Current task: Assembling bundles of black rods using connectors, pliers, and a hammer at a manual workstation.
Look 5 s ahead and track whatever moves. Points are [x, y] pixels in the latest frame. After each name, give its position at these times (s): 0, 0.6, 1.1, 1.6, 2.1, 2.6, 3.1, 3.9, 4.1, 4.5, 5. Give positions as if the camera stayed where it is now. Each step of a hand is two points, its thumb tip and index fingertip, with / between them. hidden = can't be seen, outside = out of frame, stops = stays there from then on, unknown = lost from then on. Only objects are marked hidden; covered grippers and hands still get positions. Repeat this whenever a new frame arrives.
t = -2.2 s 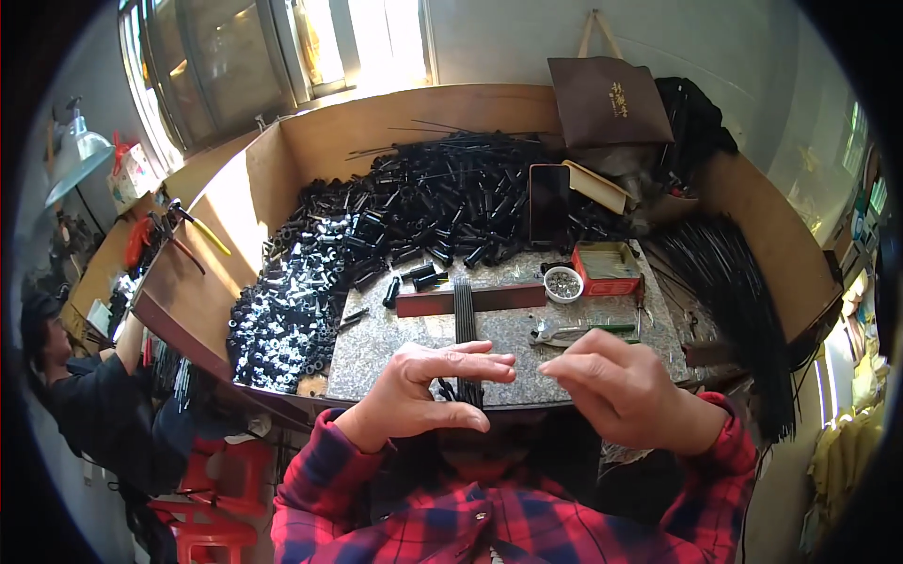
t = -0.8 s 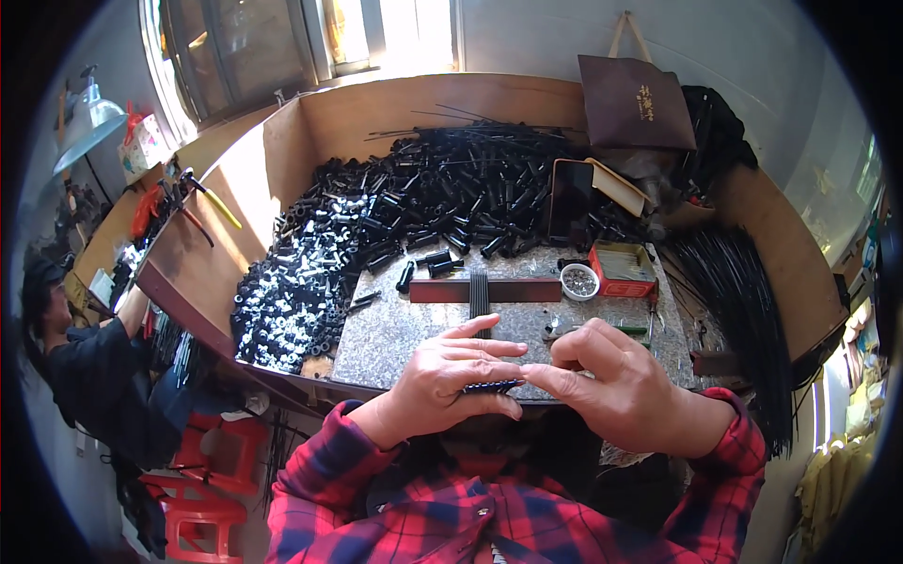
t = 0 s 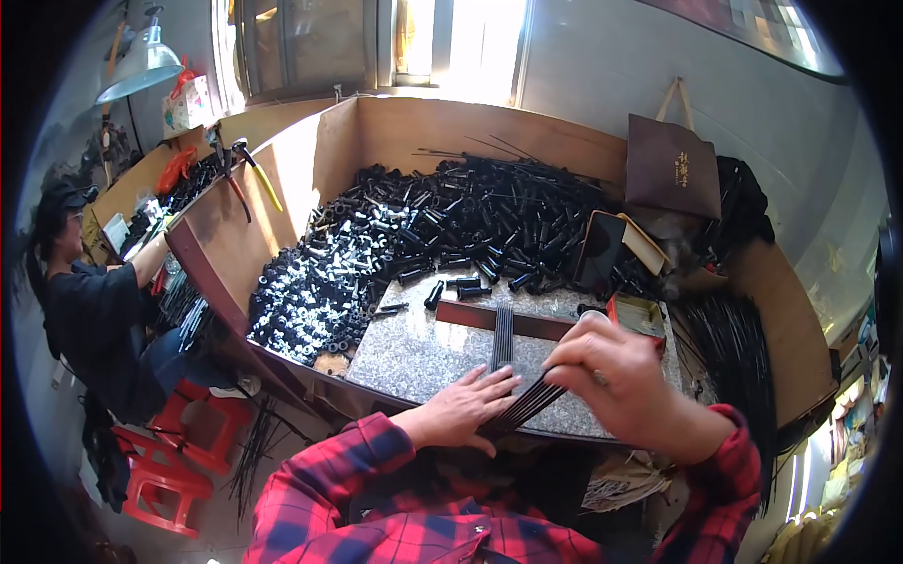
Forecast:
bundle of black rods: [505, 388] [594, 292] [466, 401] [433, 392] [573, 336] [578, 334] [550, 382] [523, 435] [534, 444] [552, 458] [486, 436]
left hand: [492, 449]/[516, 393] [554, 395]/[524, 385] [407, 365]/[427, 367] [394, 378]/[420, 374] [461, 478]/[464, 476] [450, 467]/[462, 454] [455, 478]/[462, 465] [529, 437]/[535, 343] [525, 441]/[561, 415] [531, 482]/[536, 369] [469, 388]/[468, 364]
right hand: [551, 377]/[555, 363] [694, 67]/[666, 81] [455, 490]/[444, 468] [489, 372]/[472, 372] [601, 286]/[588, 300] [545, 350]/[538, 360] [505, 416]/[504, 416] [481, 477]/[472, 466] [489, 469]/[477, 462] [492, 417]/[491, 429] [484, 407]/[476, 405]

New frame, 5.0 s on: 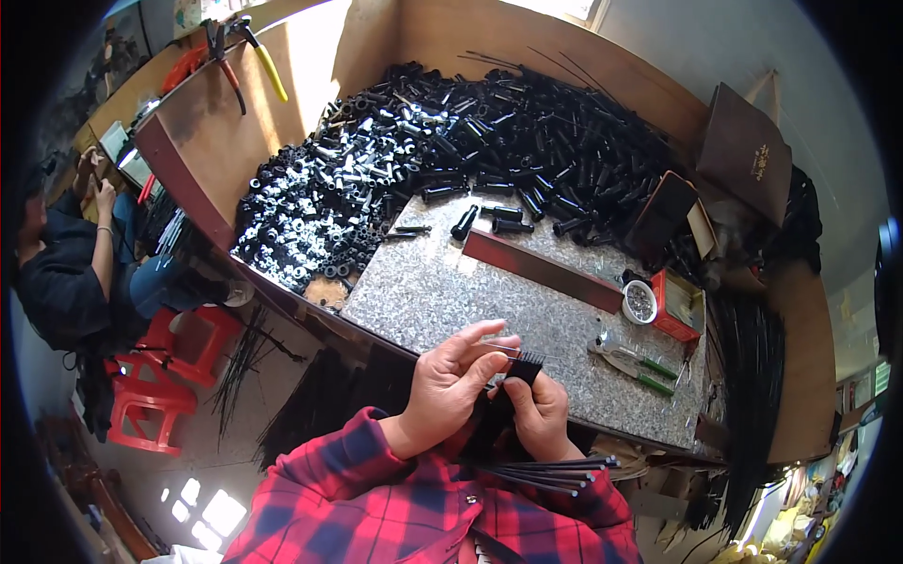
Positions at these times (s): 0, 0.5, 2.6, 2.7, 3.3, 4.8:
left hand: [497, 357]/[501, 324] [510, 352]/[517, 326] [491, 324]/[502, 301] stops

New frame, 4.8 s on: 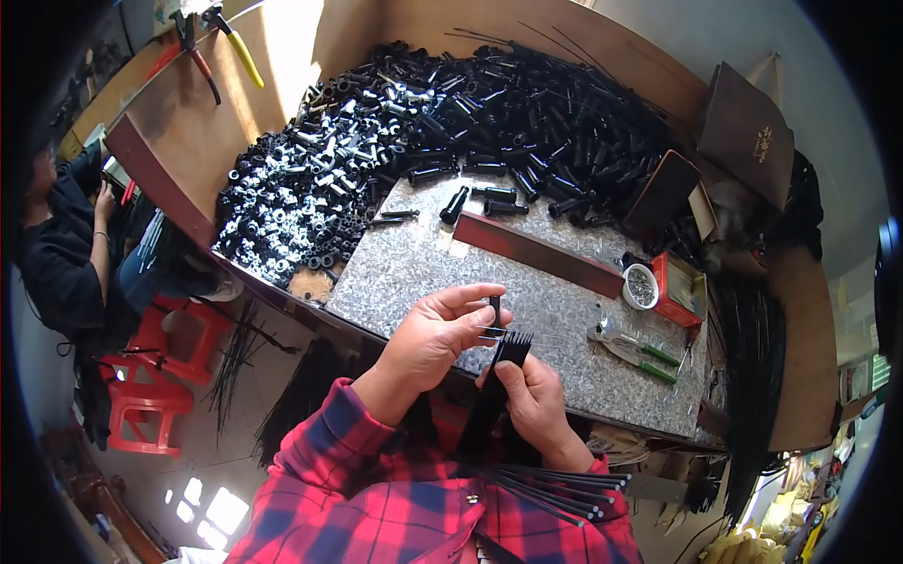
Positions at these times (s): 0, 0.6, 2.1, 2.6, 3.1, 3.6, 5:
small black connector: [495, 316] [497, 313] [493, 330] [489, 332] [490, 335] [493, 332] [516, 324]
large black tubular connector: [505, 209] [505, 209] [505, 209] [505, 209] [505, 209] [505, 209] [543, 242]
left hand: [489, 312]/[502, 286] [490, 311]/[504, 286] [486, 351]/[497, 328] [481, 351]/[494, 337] [474, 343]/[506, 342] [476, 341]/[508, 337] [499, 334]/[535, 334]
right hand: [504, 363]/[490, 374] [502, 363]/[488, 376] [486, 377]/[484, 363] [483, 378]/[484, 373] [486, 376]/[487, 386] [494, 371]/[485, 376] [551, 257]/[554, 233]

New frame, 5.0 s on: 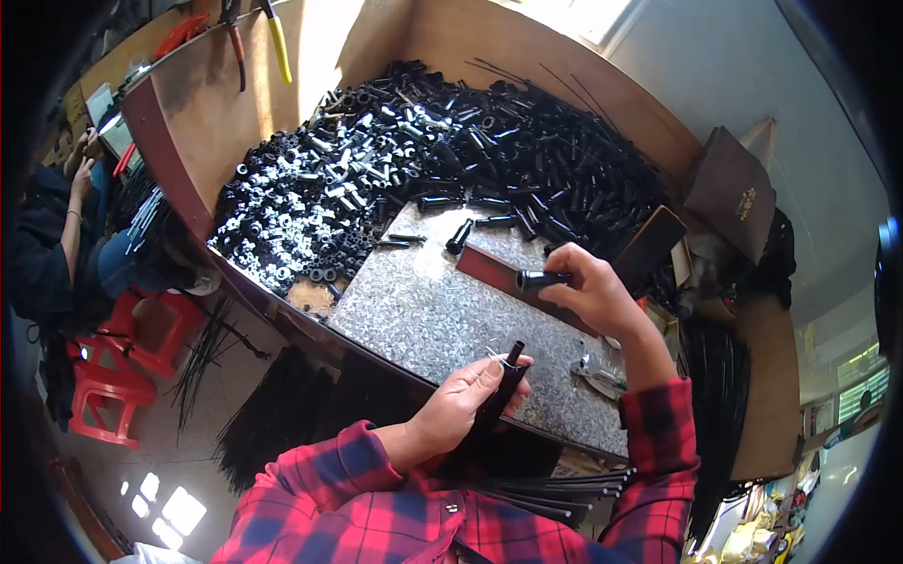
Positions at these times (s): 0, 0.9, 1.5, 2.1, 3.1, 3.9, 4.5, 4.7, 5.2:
bundle of black rods: [487, 416] [496, 431] [495, 427] [483, 434] [462, 434] [445, 432] [447, 419] [443, 413] [378, 366]
large black tubular connector: [543, 281] [533, 348] [531, 342] [520, 341] [481, 336] [456, 339] [444, 345] [436, 335] [393, 311]
left hand: [500, 363]/[529, 364] [508, 376]/[531, 394] [508, 372]/[530, 390] [494, 365]/[523, 369] [469, 370]/[497, 359] [455, 368]/[480, 357] [457, 387]/[480, 351] [447, 376]/[474, 341] [408, 365]/[401, 335]
right hand: [548, 295]/[554, 273] [532, 348]/[539, 319] [524, 351]/[533, 327] [507, 389]/[510, 353] [476, 390]/[465, 395] [473, 399]/[461, 403] [467, 402]/[468, 411] [458, 401]/[463, 402] [410, 372]/[418, 364]

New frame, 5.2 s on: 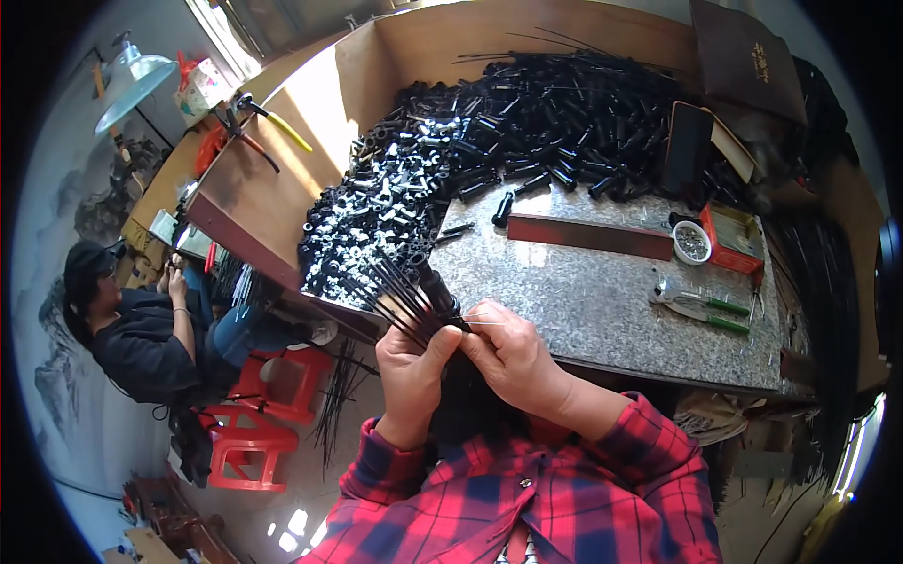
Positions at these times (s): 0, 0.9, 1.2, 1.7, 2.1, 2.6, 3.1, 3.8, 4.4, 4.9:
bundle of black rods: [430, 336] [407, 344] [408, 326] [396, 327] [392, 335] [400, 347] [407, 347] [400, 343] [423, 342] [438, 352]
large black tubular connector: [436, 289] [414, 321] [402, 306] [392, 317] [388, 322] [392, 329] [414, 341] [422, 346] [435, 345] [451, 353]
green-handled pliers: [701, 306] [701, 306] [701, 306] [701, 306] [701, 306] [701, 306] [701, 306] [688, 302] [671, 283] [584, 325]
left hand: [451, 328]/[443, 305] [421, 350]/[437, 319] [449, 331]/[401, 297] [431, 330]/[410, 309] [432, 331]/[412, 318] [436, 337]/[416, 324] [474, 354]/[458, 346] [480, 343]/[460, 343] [492, 354]/[471, 345] [505, 390]/[476, 322]
right hand: [461, 336]/[468, 328] [450, 355]/[462, 354] [437, 334]/[455, 334] [435, 343]/[445, 338] [429, 344]/[446, 341] [435, 353]/[450, 347] [563, 344]/[564, 324] [704, 327]/[715, 314] [677, 328]/[697, 319] [609, 325]/[623, 309]

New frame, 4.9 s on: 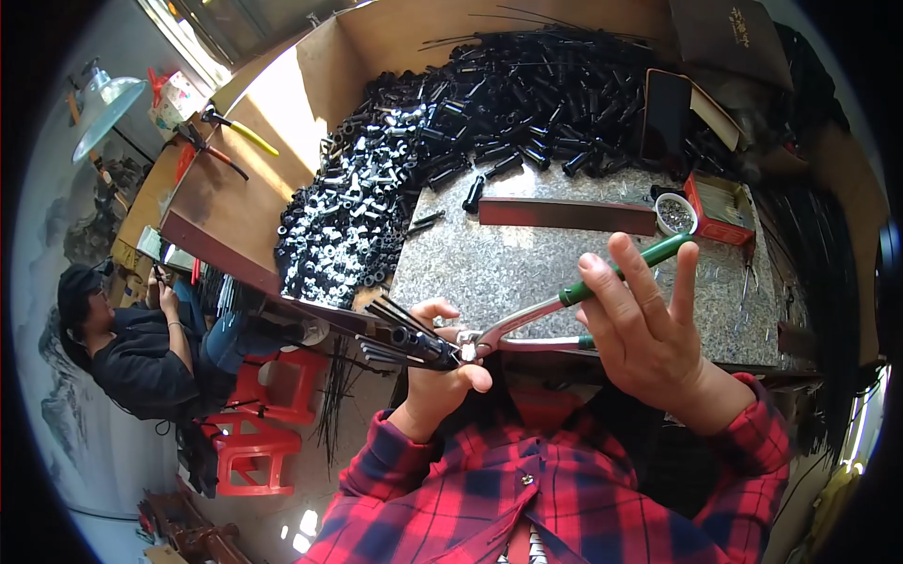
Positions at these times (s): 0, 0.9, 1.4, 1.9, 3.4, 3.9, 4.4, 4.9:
bundle of black rods: [412, 347] [448, 337] [448, 336] [421, 334] [455, 350] [416, 335] [399, 324] [419, 340]
large black tubular connector: [425, 347] [449, 335] [449, 334] [428, 334] [462, 351] [428, 339] [410, 331] [430, 344]
green-handled pliers: [557, 313] [528, 379] [534, 364] [528, 356] [545, 372] [550, 368] [617, 296] [660, 276]
left hand: [481, 384]/[452, 312] [493, 386]/[484, 338] [499, 380]/[480, 337] [472, 388]/[479, 321] [508, 409]/[483, 345] [425, 372]/[460, 338] [420, 362]/[444, 344] [481, 347]/[455, 348]
right hand: [587, 310]/[600, 293] [571, 399]/[564, 378] [575, 380]/[576, 352] [566, 382]/[565, 338] [609, 378]/[596, 320] [585, 409]/[584, 345] [627, 358]/[627, 303] [661, 340]/[652, 279]

